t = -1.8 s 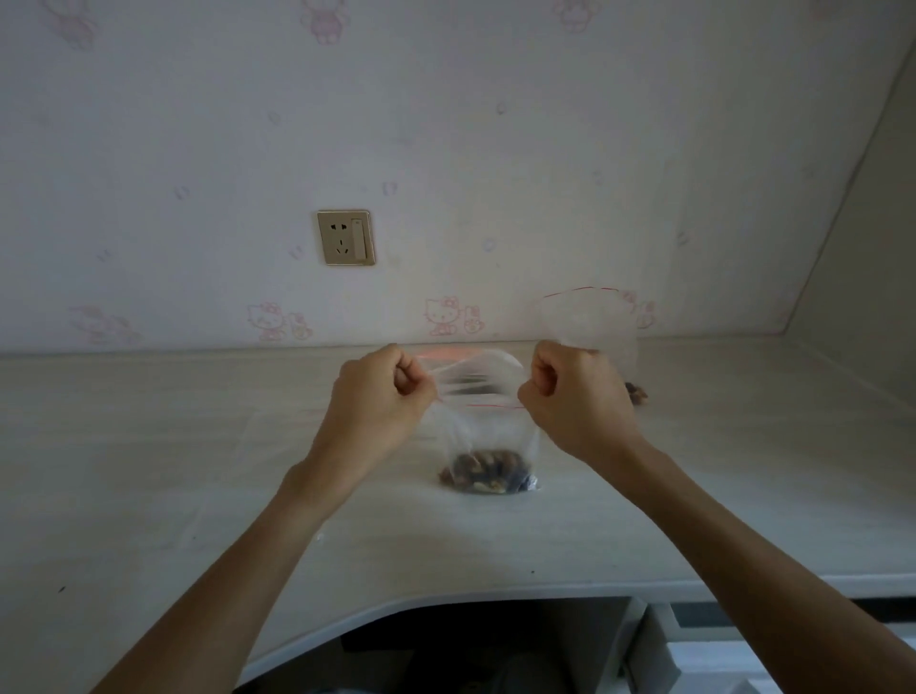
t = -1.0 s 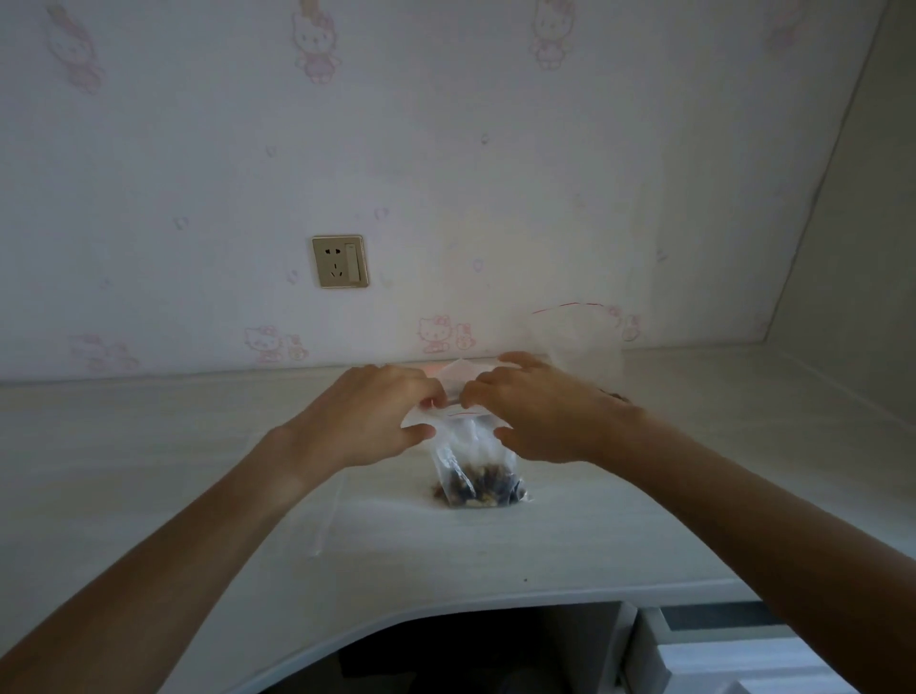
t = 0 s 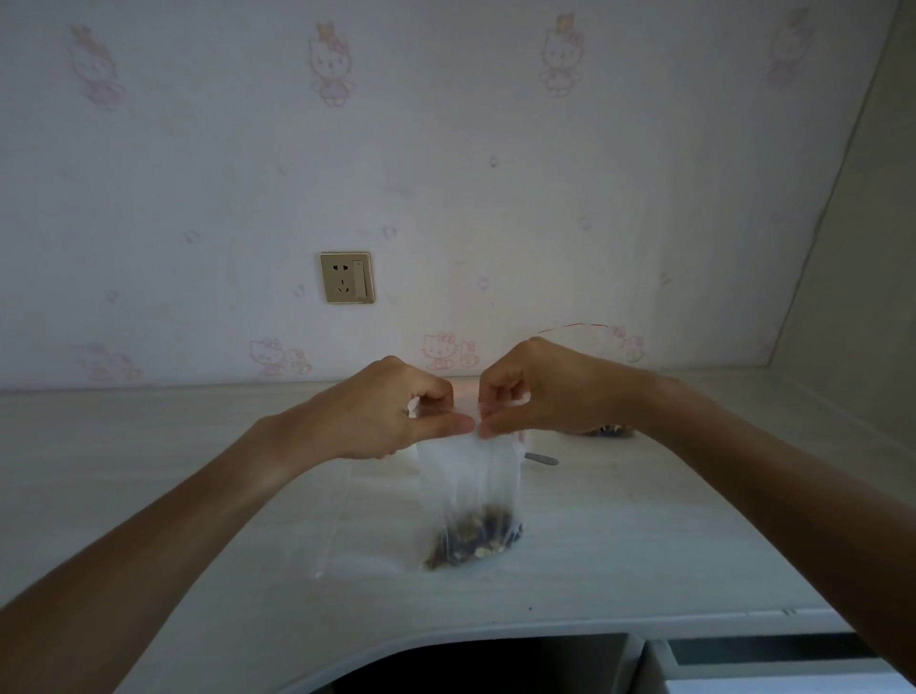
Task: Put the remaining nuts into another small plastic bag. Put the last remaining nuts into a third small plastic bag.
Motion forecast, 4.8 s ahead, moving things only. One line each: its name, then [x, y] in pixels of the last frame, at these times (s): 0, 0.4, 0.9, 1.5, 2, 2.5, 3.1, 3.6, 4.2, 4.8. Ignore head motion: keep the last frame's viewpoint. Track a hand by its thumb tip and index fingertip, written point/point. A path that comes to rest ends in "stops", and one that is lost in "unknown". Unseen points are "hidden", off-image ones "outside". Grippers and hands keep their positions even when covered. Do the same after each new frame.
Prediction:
small zip bag filled with nuts: [469, 489] [472, 478] [470, 485] [473, 466] [469, 463] [469, 461] [579, 415] [594, 393] stops
left hand: [475, 417]/[436, 427] [463, 425]/[434, 396] [444, 430]/[438, 411] [432, 422]/[422, 401] [430, 429]/[417, 373] [445, 468]/[455, 474] [502, 480]/[509, 474] [505, 514]/[512, 506] [496, 517]/[503, 503] [279, 464]/[265, 458]
right hand: [481, 429]/[490, 421] [489, 427]/[520, 414] [485, 447]/[518, 418] [507, 408]/[511, 400] [514, 399]/[515, 362] [497, 463]/[521, 418] [603, 420]/[589, 435] [613, 405]/[606, 416] [620, 401]/[633, 388] [405, 529]/[404, 524]

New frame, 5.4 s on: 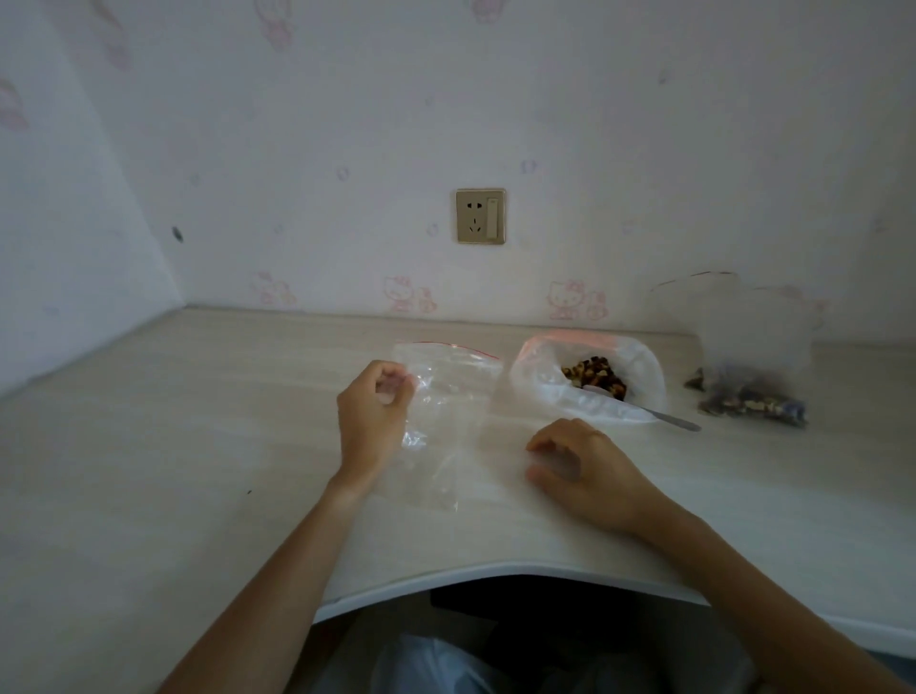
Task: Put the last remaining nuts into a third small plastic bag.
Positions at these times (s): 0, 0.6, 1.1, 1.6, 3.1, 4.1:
small clear zip bag: [437, 422] [604, 417] [658, 390] [675, 370] [669, 379] [681, 384]
left hand: [412, 380]/[407, 378] [557, 380]/[547, 378] [591, 348]/[562, 354] [572, 353]/[557, 349] [563, 367]/[549, 369] [564, 378]/[550, 392]
right hand: [528, 468]/[530, 450] [608, 346]/[620, 352] [654, 337]/[679, 363] [678, 366]/[691, 367] [686, 377]/[705, 386] [689, 395]/[680, 394]

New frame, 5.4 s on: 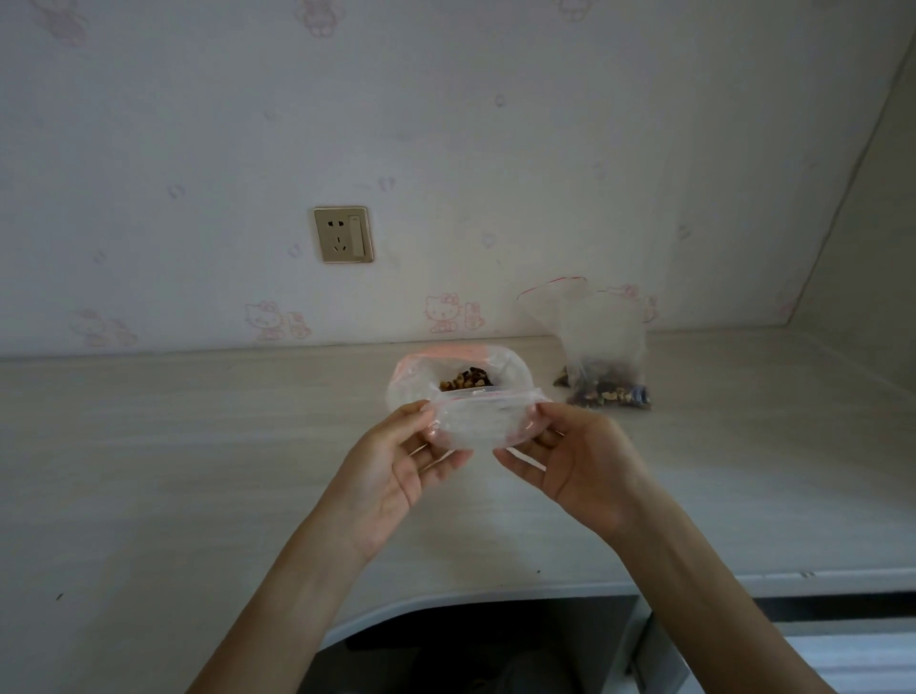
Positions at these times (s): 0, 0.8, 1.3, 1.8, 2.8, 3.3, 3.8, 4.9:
small clear zip bag: [482, 421] [484, 428] [493, 427] [489, 433] [493, 440] [488, 460] [482, 500] [482, 499]
left hand: [438, 412]/[446, 405] [471, 429]/[449, 437] [456, 430]/[445, 426] [446, 418]/[449, 417] [453, 433]/[470, 444] [497, 486]/[469, 428] [484, 525]/[459, 487] [436, 361]/[385, 351]
right hand: [530, 414]/[512, 412] [522, 420]/[519, 424] [530, 416]/[524, 415] [529, 428]/[519, 434] [500, 437]/[510, 442] [525, 459]/[487, 450] [508, 506]/[497, 484] [523, 411]/[536, 409]

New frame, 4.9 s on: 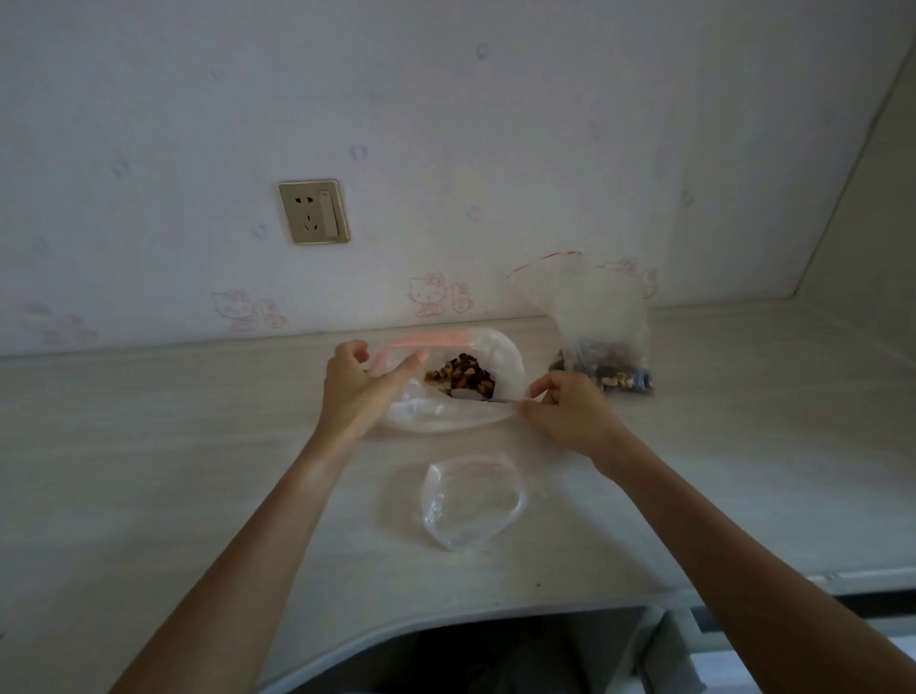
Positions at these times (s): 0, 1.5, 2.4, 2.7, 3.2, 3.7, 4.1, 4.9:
metal spoon: [504, 399] [501, 379] [503, 380] [511, 366] [534, 437] [536, 475] [521, 382] [494, 387]
left hand: [419, 352]/[365, 341] [429, 334]/[430, 340] [404, 323]/[412, 335] [427, 347]/[388, 311] [449, 457]/[433, 477] [440, 453]/[437, 463] [411, 387]/[387, 395] [403, 348]/[410, 358]
right hand: [517, 402]/[531, 400] [520, 370]/[508, 368] [534, 369]/[514, 373] [553, 356]/[529, 361] [594, 408]/[564, 421] [572, 479]/[543, 478] [569, 365]/[545, 376] [511, 367]/[485, 389]

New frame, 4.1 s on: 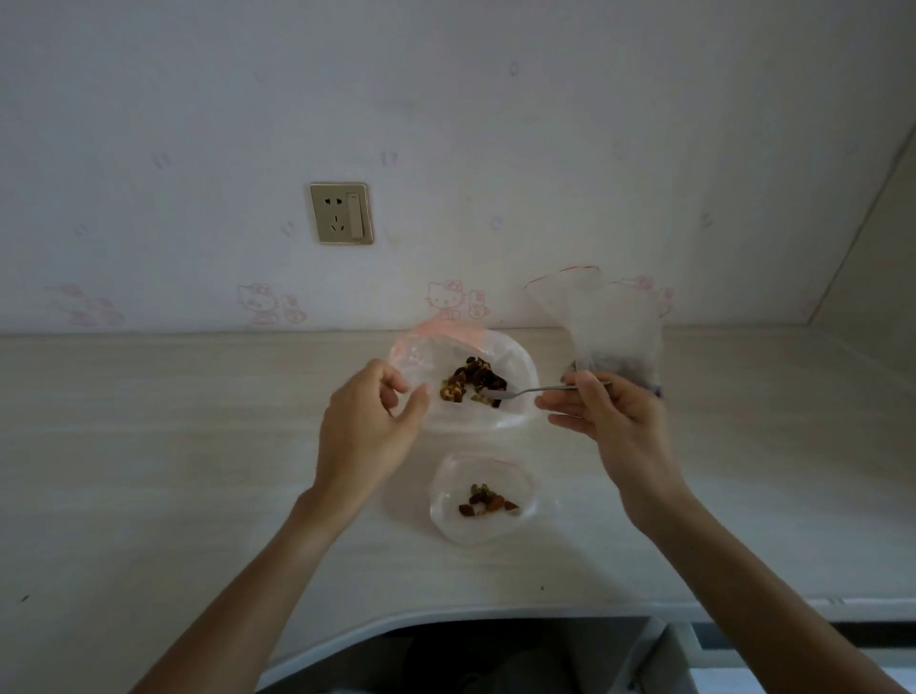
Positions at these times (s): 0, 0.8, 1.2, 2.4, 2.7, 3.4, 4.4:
metal spoon: [535, 389] [506, 391] [510, 386] [522, 382] [540, 399] [552, 473] [511, 393]
left hand: [428, 386]/[404, 393] [421, 349]/[427, 359] [420, 345]/[428, 350] [403, 343]/[386, 340] [396, 399]/[378, 408] [448, 456]/[442, 471] [420, 359]/[426, 369]
right hand: [584, 374]/[560, 384] [525, 374]/[499, 394] [531, 374]/[508, 383] [562, 378]/[543, 380] [597, 384]/[574, 393] [593, 471]/[565, 467] [524, 379]/[506, 392]

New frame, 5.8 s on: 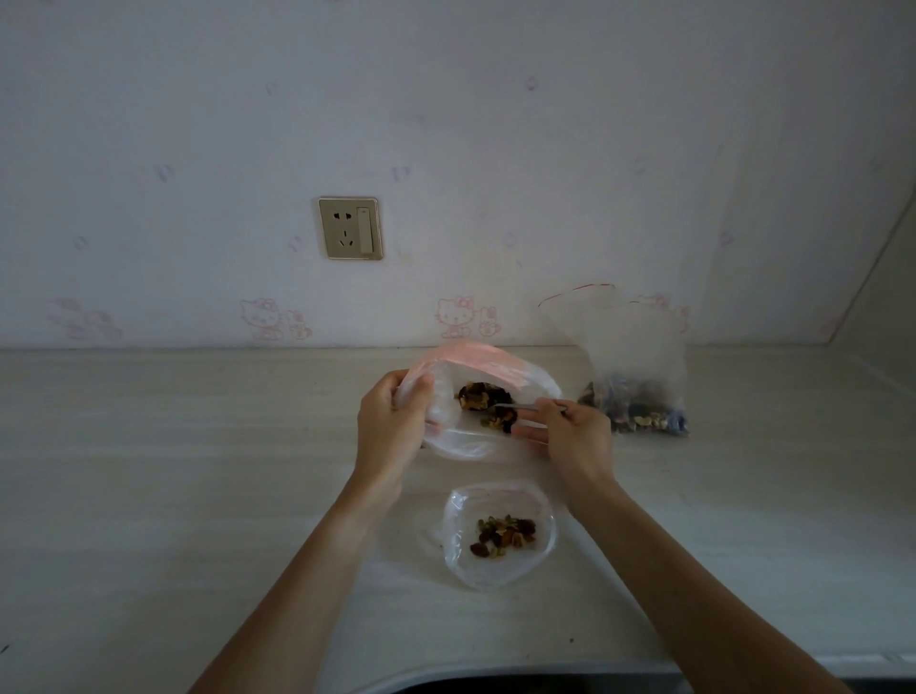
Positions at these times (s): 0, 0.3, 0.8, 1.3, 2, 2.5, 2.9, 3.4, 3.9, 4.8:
metal spoon: [521, 408] [527, 405] [553, 438] [579, 514] [550, 420] [531, 407] [524, 400] [523, 400] [551, 406] [545, 514]
left hand: [424, 377]/[430, 382] [426, 370]/[418, 371] [422, 449]/[405, 467] [467, 488]/[471, 498] [431, 407]/[419, 417] [450, 363]/[443, 374] [452, 354]/[456, 375] [449, 347]/[448, 374] [454, 359]/[424, 330] [452, 488]/[446, 514]
right hand: [548, 402]/[529, 407] [557, 402]/[542, 404] [613, 422]/[591, 431] [615, 503]/[593, 502] [592, 404]/[575, 413] [549, 392]/[536, 404] [542, 390]/[529, 398] [547, 393]/[535, 397] [592, 397]/[579, 402] [591, 527]/[567, 504]

